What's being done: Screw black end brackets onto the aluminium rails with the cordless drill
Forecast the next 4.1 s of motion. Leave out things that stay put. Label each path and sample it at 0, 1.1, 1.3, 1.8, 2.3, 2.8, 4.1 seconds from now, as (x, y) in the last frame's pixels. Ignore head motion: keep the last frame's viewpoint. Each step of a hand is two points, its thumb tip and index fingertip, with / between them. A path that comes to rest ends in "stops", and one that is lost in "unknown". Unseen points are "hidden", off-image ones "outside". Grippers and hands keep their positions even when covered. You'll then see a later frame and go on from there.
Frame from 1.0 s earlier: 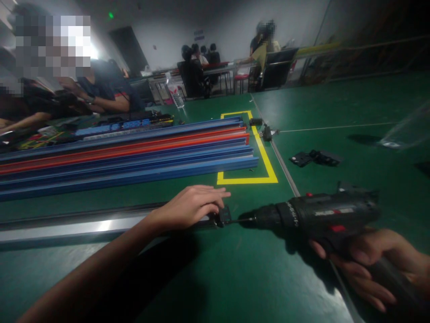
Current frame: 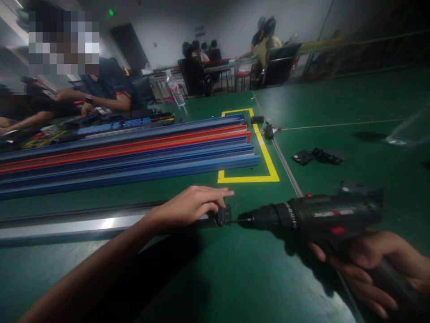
right hand: (352, 259)/(326, 254) (342, 258)/(313, 259) (345, 260)/(315, 259) (345, 261)/(305, 258) (345, 260)/(319, 261) (346, 263)/(317, 262) (335, 253)/(322, 261)

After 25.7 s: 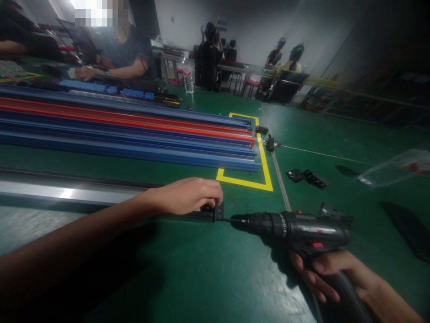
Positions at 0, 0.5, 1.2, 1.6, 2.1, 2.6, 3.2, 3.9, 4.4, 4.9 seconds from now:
right hand: (319, 269)/(298, 264) (318, 268)/(299, 265) (319, 270)/(300, 265) (317, 267)/(298, 264) (318, 268)/(297, 265) (319, 268)/(297, 264) (322, 271)/(289, 257) (318, 268)/(297, 265) stops

